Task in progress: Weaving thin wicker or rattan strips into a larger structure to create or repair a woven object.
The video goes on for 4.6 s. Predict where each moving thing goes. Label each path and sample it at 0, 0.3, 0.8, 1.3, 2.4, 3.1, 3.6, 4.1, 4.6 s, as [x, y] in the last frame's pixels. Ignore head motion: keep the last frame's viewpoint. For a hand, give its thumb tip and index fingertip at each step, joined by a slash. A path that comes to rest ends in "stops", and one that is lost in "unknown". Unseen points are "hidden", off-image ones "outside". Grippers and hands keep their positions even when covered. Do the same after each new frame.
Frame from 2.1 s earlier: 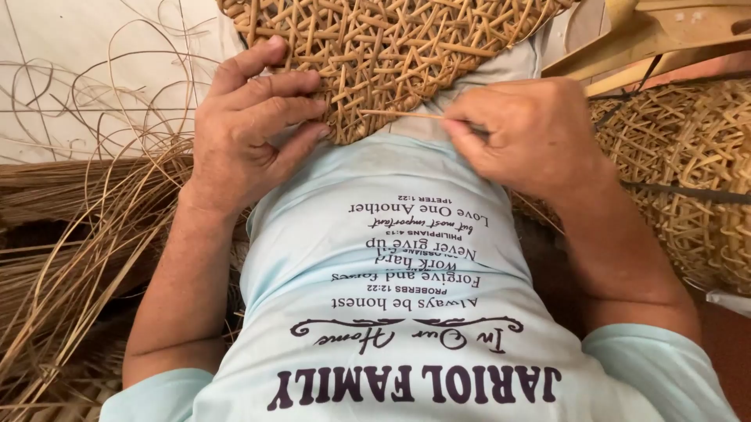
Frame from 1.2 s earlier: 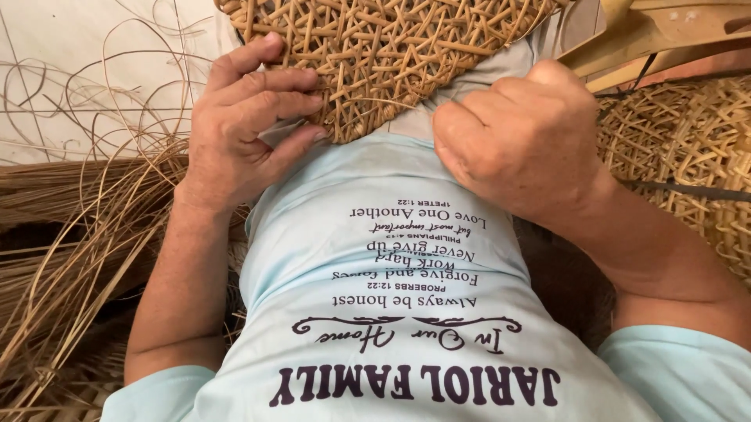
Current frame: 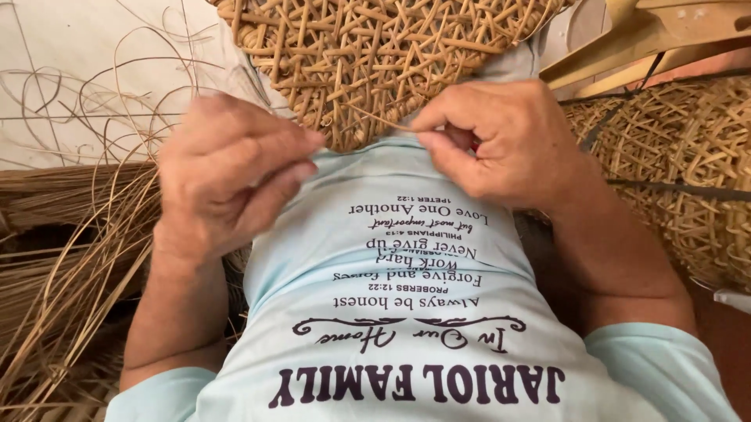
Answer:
woven rattan panel: [373, 56] [373, 56] [373, 56] [373, 56] [373, 56] [373, 56] [373, 56] [373, 56] [357, 64]
thin rattan strip: [411, 129] [432, 164] [366, 211] [356, 216] [375, 122] [372, 117] stops
left hand: [325, 165]/[320, 148] [354, 203]/[359, 180] [358, 260]/[360, 234] [342, 251]/[348, 236] [309, 187]/[308, 169] [314, 188]/[313, 170] [318, 186]/[316, 165] [309, 163]/[304, 144] [316, 139]/[307, 109]
right hand: [428, 137]/[420, 135] [452, 169]/[445, 171] [377, 212]/[382, 210] [366, 215]/[373, 214] [375, 111]/[404, 138] [379, 109]/[398, 121] [381, 120]/[406, 116] [389, 114]/[414, 113] [391, 112]/[411, 111]

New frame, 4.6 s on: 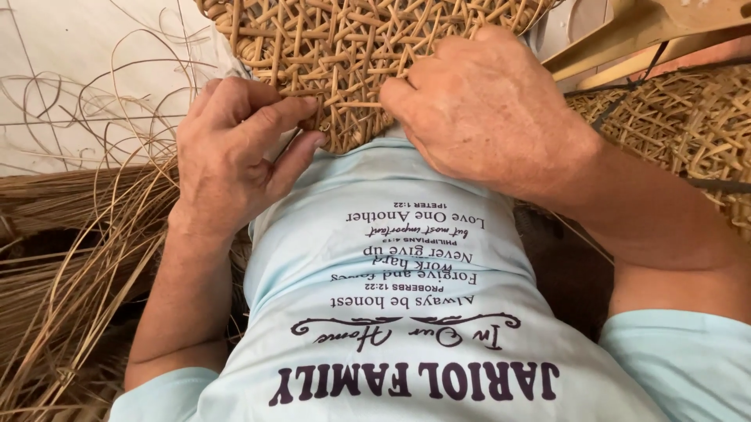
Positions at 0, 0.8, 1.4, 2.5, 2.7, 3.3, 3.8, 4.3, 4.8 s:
thin rattan strip: [375, 105] [369, 122] [371, 109] [385, 116] [392, 112] [374, 114] [375, 102] [374, 101] [365, 102]
left hand: [321, 131]/[312, 100] [324, 149]/[324, 121] [340, 127]/[331, 113] [323, 123]/[308, 91] [328, 125]/[310, 90] [328, 128]/[311, 93] [330, 128]/[312, 95] [317, 115]/[330, 94] [319, 129]/[332, 95]
right hand: [397, 103]/[417, 103] [393, 121]/[407, 122] [384, 113]/[389, 116] [387, 110]/[414, 129] [395, 110]/[422, 128] [391, 107]/[422, 132] [403, 93]/[422, 104] [405, 89]/[419, 98] [396, 95]/[410, 103]

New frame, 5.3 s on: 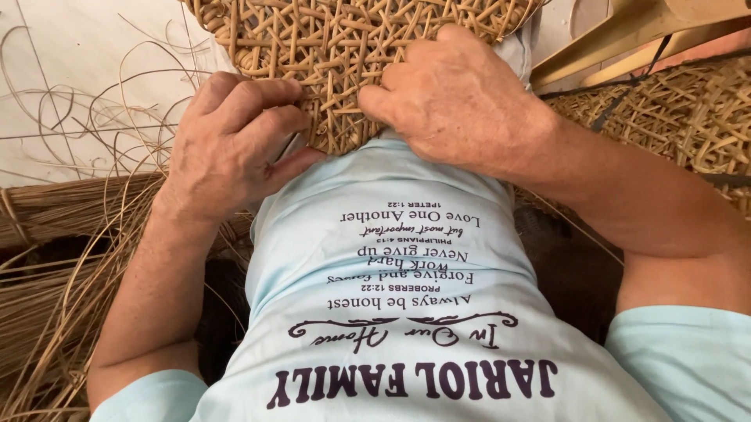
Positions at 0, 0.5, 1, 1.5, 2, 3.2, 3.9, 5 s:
woven rattan panel: [357, 56] [353, 59] [354, 61] [355, 63] [357, 63] [355, 68] [331, 58] [331, 58]
thin rattan strip: [356, 111] [367, 107] [368, 110] [364, 112] [359, 114] [368, 77] [378, 174] [369, 184]
left hand: [328, 146]/[304, 115] [326, 141]/[319, 106] [322, 146]/[313, 108] [321, 144]/[323, 107] [331, 165]/[309, 125] [334, 155]/[311, 107] [321, 202]/[324, 182] [326, 203]/[328, 191]
right hand: [384, 101]/[396, 108] [398, 94]/[409, 99] [402, 97]/[414, 103] [393, 103]/[407, 108] [385, 106]/[401, 114] [400, 97]/[412, 100] [398, 164]/[412, 166] [381, 179]/[391, 176]

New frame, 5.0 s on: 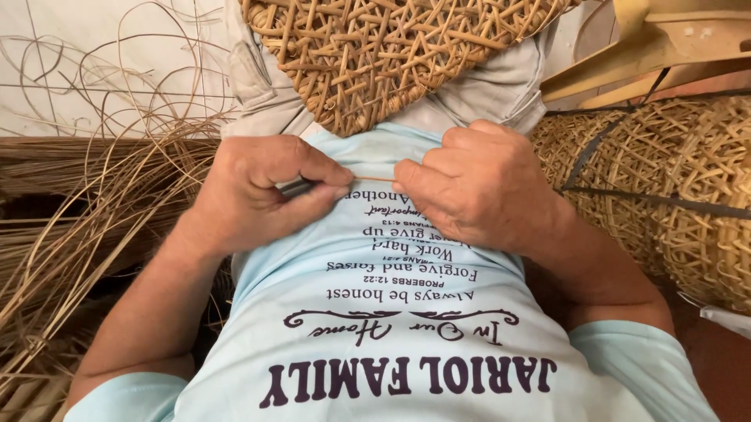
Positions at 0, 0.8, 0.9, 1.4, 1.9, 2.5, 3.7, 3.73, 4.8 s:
thin rattan strip: [385, 179] [382, 180] [384, 172] [385, 159] [372, 159] [393, 166] [407, 139] [407, 139] [453, 140]
left hand: [336, 194]/[341, 182] [350, 192]/[345, 182] [348, 186]/[350, 169] [355, 175]/[356, 157] [360, 169]/[357, 156] [352, 154]/[355, 143] [308, 80]/[323, 78] [308, 81]/[323, 77] [311, 87]/[322, 85]
right hand: [397, 175]/[408, 174] [397, 178]/[399, 174] [401, 174]/[404, 170] [399, 175]/[426, 187] [382, 157]/[403, 171] [365, 155]/[369, 148] [377, 102]/[389, 119] [378, 103]/[390, 118] [385, 97]/[417, 105]

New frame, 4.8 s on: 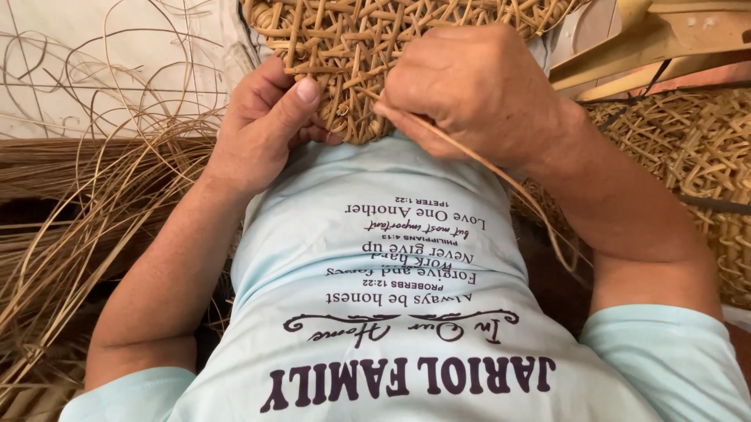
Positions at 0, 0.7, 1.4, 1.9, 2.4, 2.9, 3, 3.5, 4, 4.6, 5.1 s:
thin rattan strip: [452, 141] [485, 117] [492, 122] [478, 130] [462, 134] [437, 124] [428, 117] [398, 106] [344, 97] [386, 107] [417, 115]
left hand: [309, 89]/[320, 86] [306, 141]/[303, 128] [338, 89]/[351, 88] [326, 80]/[334, 75] [220, 93]/[191, 87] [319, 101]/[292, 123] [258, 87]/[260, 115] [236, 66]/[230, 94] [166, 55]/[172, 81] [320, 66]/[308, 60] [389, 139]/[399, 102]
right hand: [383, 98]/[415, 106] [391, 101]/[406, 98] [402, 97]/[413, 91] [382, 108]/[413, 105] [390, 98]/[413, 109] [382, 105]/[407, 107] [382, 105]/[405, 106] [405, 100]/[400, 100] [431, 142]/[429, 123] [448, 125]/[454, 122] [464, 123]/[460, 115]

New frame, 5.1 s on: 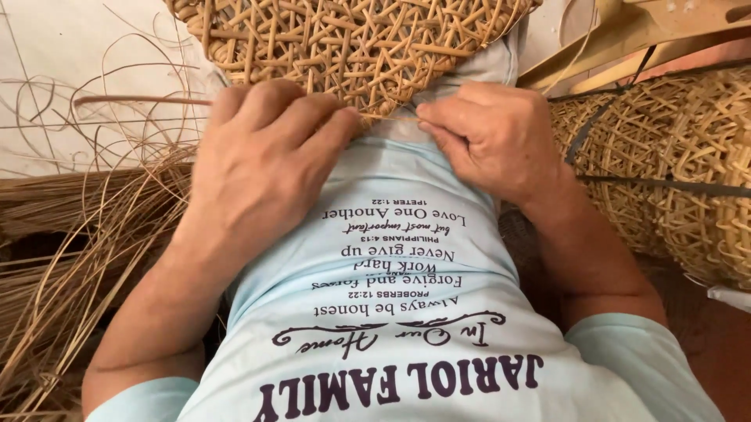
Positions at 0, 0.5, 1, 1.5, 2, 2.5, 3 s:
woven rattan panel: [350, 53] [342, 31] [339, 34] [332, 62] stops
thin rattan strip: [381, 117] [410, 119] [427, 109] [417, 87] [417, 93] [411, 101] [376, 102]
left hand: [351, 143]/[357, 107] [353, 113]/[350, 109] [352, 115]/[347, 103] [277, 81]/[230, 51] [254, 125]/[234, 128] [224, 118]/[203, 125] [382, 244]/[384, 190]
right hand: [427, 121]/[422, 114] [483, 121]/[479, 118] [566, 86]/[563, 77] [569, 40]/[568, 26] [582, 84]/[584, 75] [580, 97]/[585, 88] [633, 133]/[655, 154]

